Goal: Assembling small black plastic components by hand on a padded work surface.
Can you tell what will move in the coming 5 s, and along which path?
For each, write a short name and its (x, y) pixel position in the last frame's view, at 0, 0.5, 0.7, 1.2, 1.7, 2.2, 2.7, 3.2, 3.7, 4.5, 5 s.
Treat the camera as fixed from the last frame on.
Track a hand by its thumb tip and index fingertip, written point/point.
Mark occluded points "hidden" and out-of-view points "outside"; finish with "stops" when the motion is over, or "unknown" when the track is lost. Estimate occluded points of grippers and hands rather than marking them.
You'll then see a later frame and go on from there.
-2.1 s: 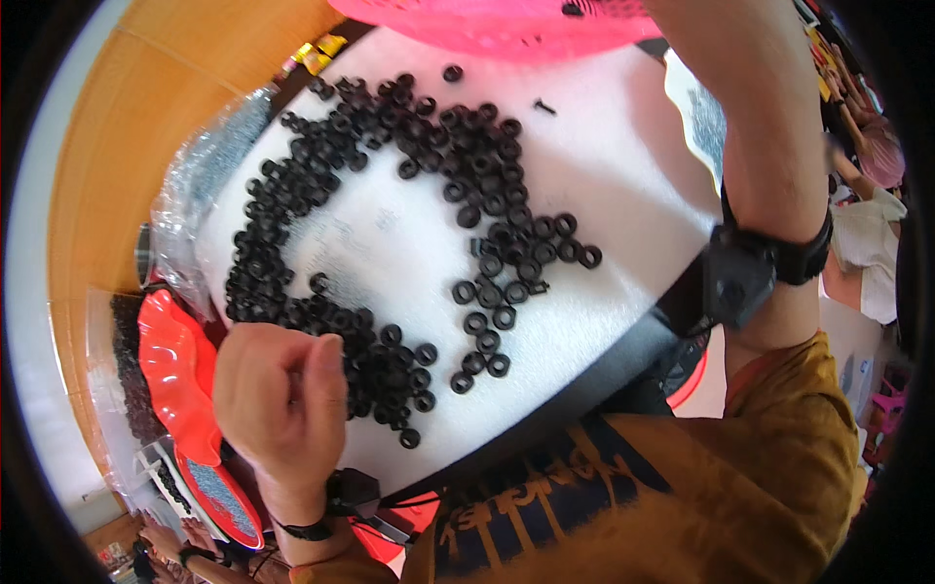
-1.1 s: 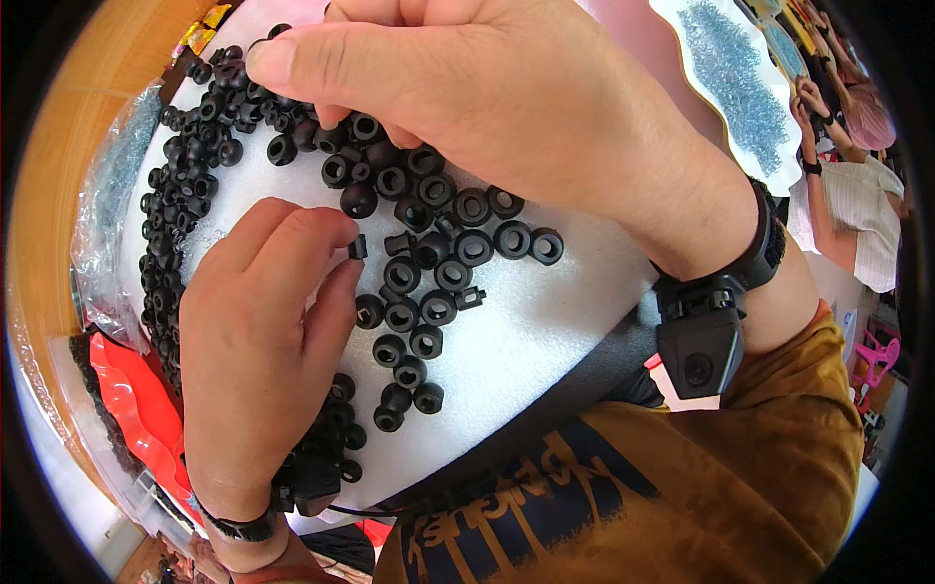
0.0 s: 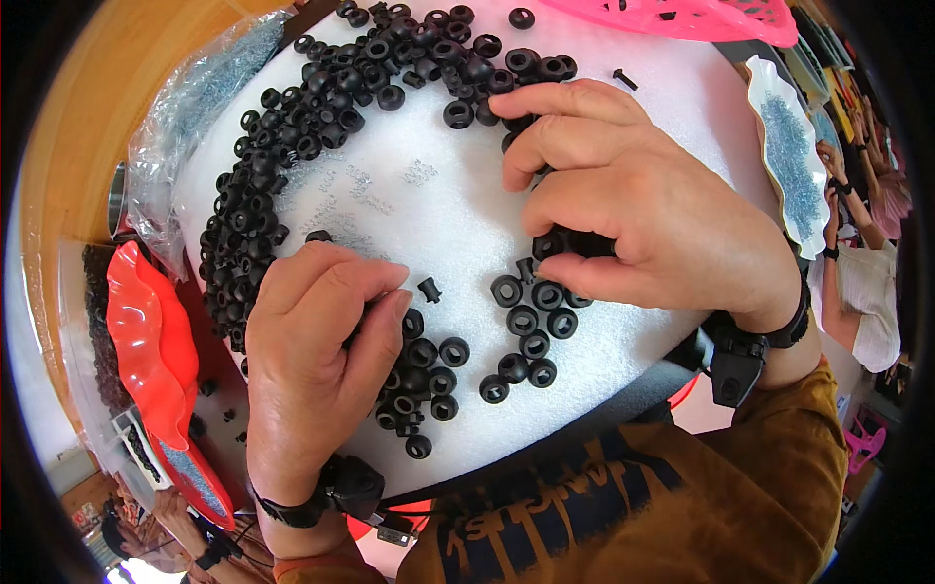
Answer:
black round cord-lock shell: hidden (551, 123) (550, 112) (546, 124) (517, 173) (525, 229) (519, 221) (510, 245) (495, 261) (520, 199) (548, 148)
small metal coil spring: hidden hidden hidden hidden hidden hidden (466, 249) (472, 255) (482, 238) (508, 195) (537, 144)
left hand: (390, 306)/(389, 284) (406, 202)/(408, 171) (396, 204)/(392, 174) (391, 190)/(394, 158) (405, 190)/(399, 176) (400, 201)/(396, 190) (425, 259)/(416, 225) (444, 277)/(425, 205) (475, 293)/(472, 239) (370, 259)/(378, 210) (408, 304)/(411, 273)
right hand: (572, 250)/(560, 229) (559, 169)/(545, 116) (568, 119)/(538, 92) (573, 106)/(513, 105) (567, 179)/(473, 145) (560, 273)/(491, 203) (559, 258)/(522, 198) (550, 275)/(518, 231) (552, 294)/(512, 222) (558, 190)/(499, 220) (601, 136)/(521, 177)

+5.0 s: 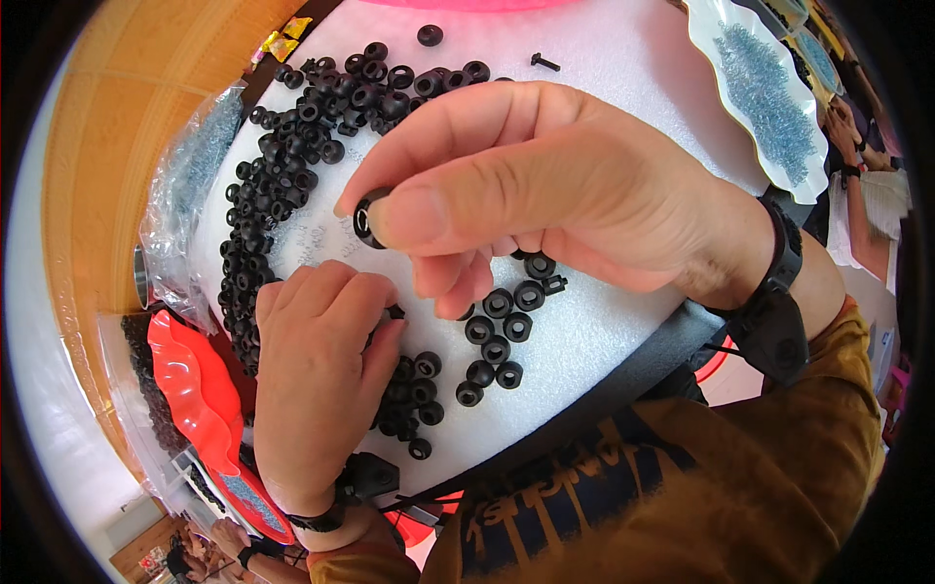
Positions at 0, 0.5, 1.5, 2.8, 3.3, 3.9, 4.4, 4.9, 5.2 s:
black round cord-lock shell: (374, 219) (375, 258) (386, 295) (386, 294) (387, 307) (389, 304) hidden hidden hidden
small black plastic plunger: (396, 311) (303, 295) (362, 301) (359, 283) (360, 302) (365, 298) hidden hidden hidden
small metal coil spring: (362, 220) (364, 259) hidden hidden hidden hidden hidden hidden hidden
left hand: (388, 329)/(381, 303) (325, 308)/(270, 292) (355, 321)/(331, 298) (403, 301)/(337, 261) (407, 302)/(341, 290) (417, 298)/(343, 289) (431, 311)/(352, 296) (409, 304)/(355, 254) (442, 308)/(363, 266)
right hand: (398, 201)/(378, 240) (401, 253)/(373, 257) (403, 297)/(385, 294) (398, 273)/(358, 270) (388, 268)/(365, 314) (388, 262)/(356, 294) (388, 308)/(366, 340) (400, 302)/(391, 334) (385, 319)/(386, 350)

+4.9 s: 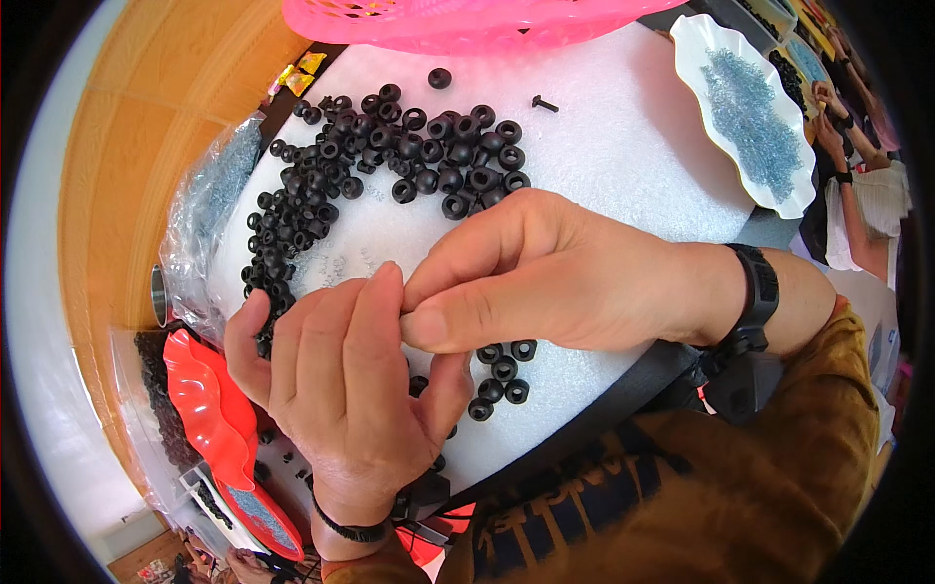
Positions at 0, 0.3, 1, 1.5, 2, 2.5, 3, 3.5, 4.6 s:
black round cord-lock shell: hidden hidden (401, 366) (403, 347) (411, 354) (412, 362) (428, 386) (431, 377) (437, 395)
small black plastic plunger: hidden hidden (384, 354) (391, 336) (392, 342) (390, 349) hidden hidden hidden
left hand: (429, 325)/(382, 281) (459, 328)/(388, 291) (450, 360)/(370, 327) (448, 330)/(384, 326) (454, 340)/(385, 326) (460, 338)/(388, 338) (476, 360)/(397, 365) (478, 348)/(401, 357) (486, 354)/(393, 366)
right hand: (426, 322)/(415, 350) (414, 337)/(411, 365) (427, 375)/(410, 398) (428, 344)/(417, 378) (430, 345)/(409, 386) (414, 342)/(415, 388) (433, 373)/(457, 409) (421, 354)/(460, 392) (427, 359)/(422, 391)

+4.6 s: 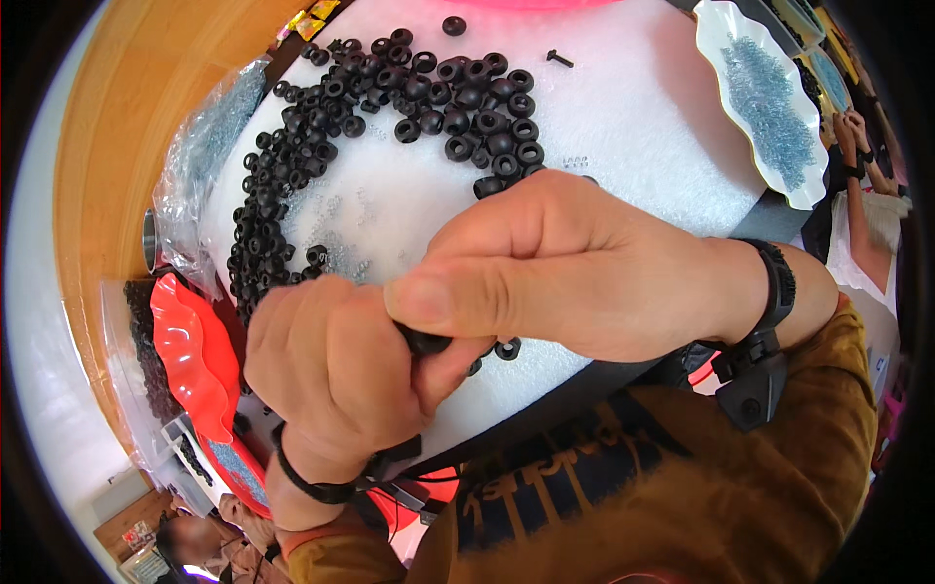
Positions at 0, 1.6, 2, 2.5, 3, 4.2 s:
black round cord-lock shell: (425, 337) (407, 331) (407, 333) (405, 335) (393, 323) hidden
left hand: (481, 299)/(381, 305) (474, 312)/(372, 310) (437, 336)/(380, 308) (362, 308)/(381, 309) (348, 321)/(357, 280) (427, 320)/(367, 264)
right hand: (417, 292)/(410, 333) (406, 284)/(386, 334) (407, 290)/(391, 331) (403, 287)/(426, 333) (418, 359)/(438, 320) (422, 340)/(408, 342)

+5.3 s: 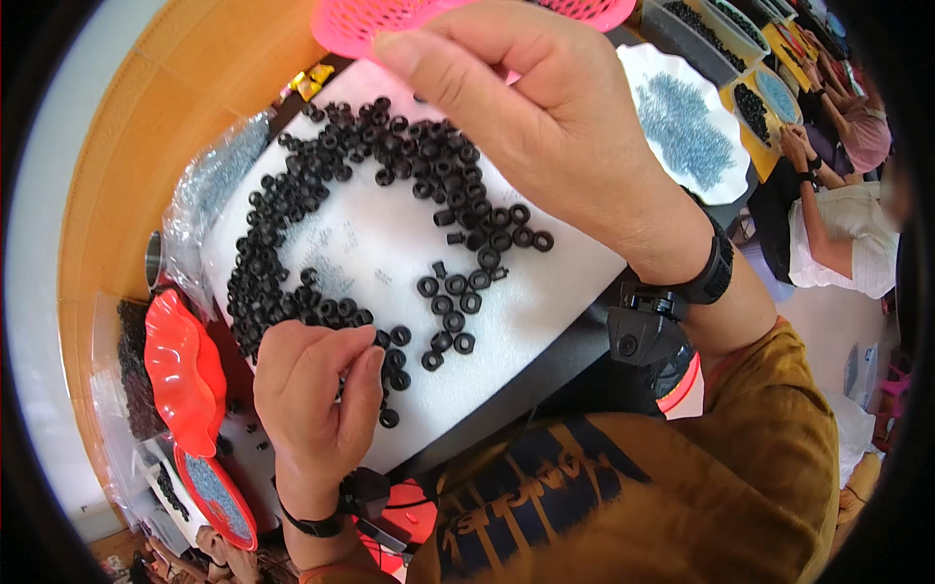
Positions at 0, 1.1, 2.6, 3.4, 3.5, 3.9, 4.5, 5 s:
black round cord-lock shell: hidden (409, 224) (375, 249) (409, 132) (413, 127) (397, 166) (397, 192) (399, 193)
small black plastic plunger: (454, 238) (454, 238) (454, 238) (454, 238) (454, 238) (414, 233) (364, 228) (367, 247)
left hand: (364, 353)/(362, 335) (410, 235)/(390, 220) (378, 278)/(353, 235) (415, 257)/(408, 239) (433, 266)/(428, 240) (451, 269)/(438, 256) (367, 267)/(343, 239) (361, 271)/(350, 247)
right hand: (405, 51)/(413, 41) (416, 143)/(435, 174) (396, 249)/(363, 234) (432, 132)/(422, 176) (447, 119)/(433, 164) (411, 175)/(391, 168) (409, 192)/(388, 186) (409, 182)/(394, 188)

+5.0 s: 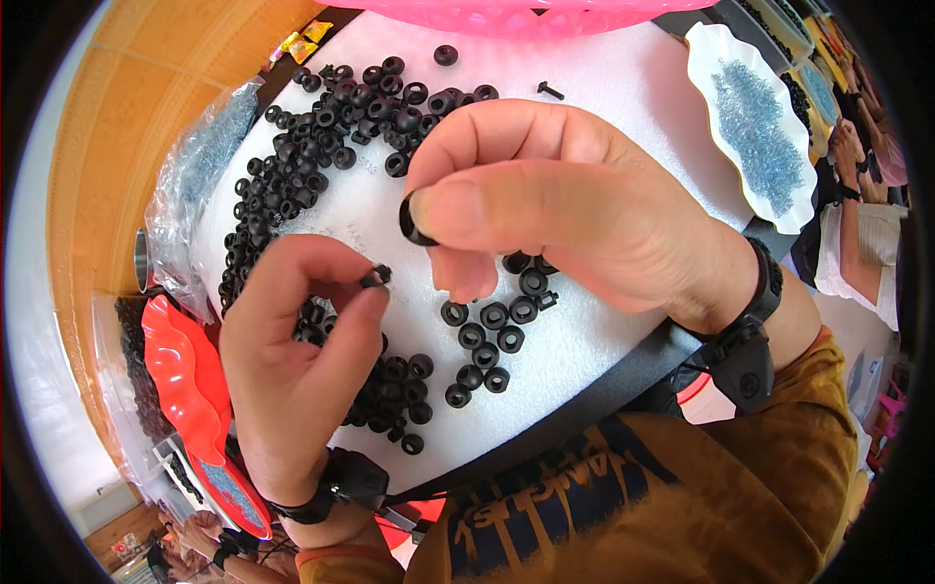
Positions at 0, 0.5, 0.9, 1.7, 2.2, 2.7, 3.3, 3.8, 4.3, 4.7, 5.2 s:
black round cord-lock shell: (419, 218) (437, 200) (442, 206) (424, 242) (420, 279) (417, 305) (416, 328) (397, 281) (389, 287) (396, 283) (430, 165)
small black plastic plunger: (375, 276) (421, 264) stops
small metal coil spring: hidden hidden hidden hidden (397, 317) (396, 333) (404, 348) (384, 279) (373, 280) hidden hidden
left hand: (369, 298)/(353, 268) (345, 276)/(342, 262) (359, 307)/(354, 285) (396, 295)/(388, 280) (401, 362)/(359, 334) (387, 360)/(369, 352) (385, 358)/(378, 360) (348, 327)/(304, 292) (386, 311)/(346, 275) (387, 297)/(358, 262) (390, 269)/(404, 229)
right hand: (437, 206)/(411, 204) (445, 178)/(427, 190) (461, 183)/(429, 194) (441, 239)/(422, 228) (439, 317)/(406, 265) (447, 347)/(416, 299) (447, 361)/(418, 320) (423, 290)/(393, 274) (413, 257)/(375, 261) (416, 260)/(392, 269) (470, 109)/(419, 160)

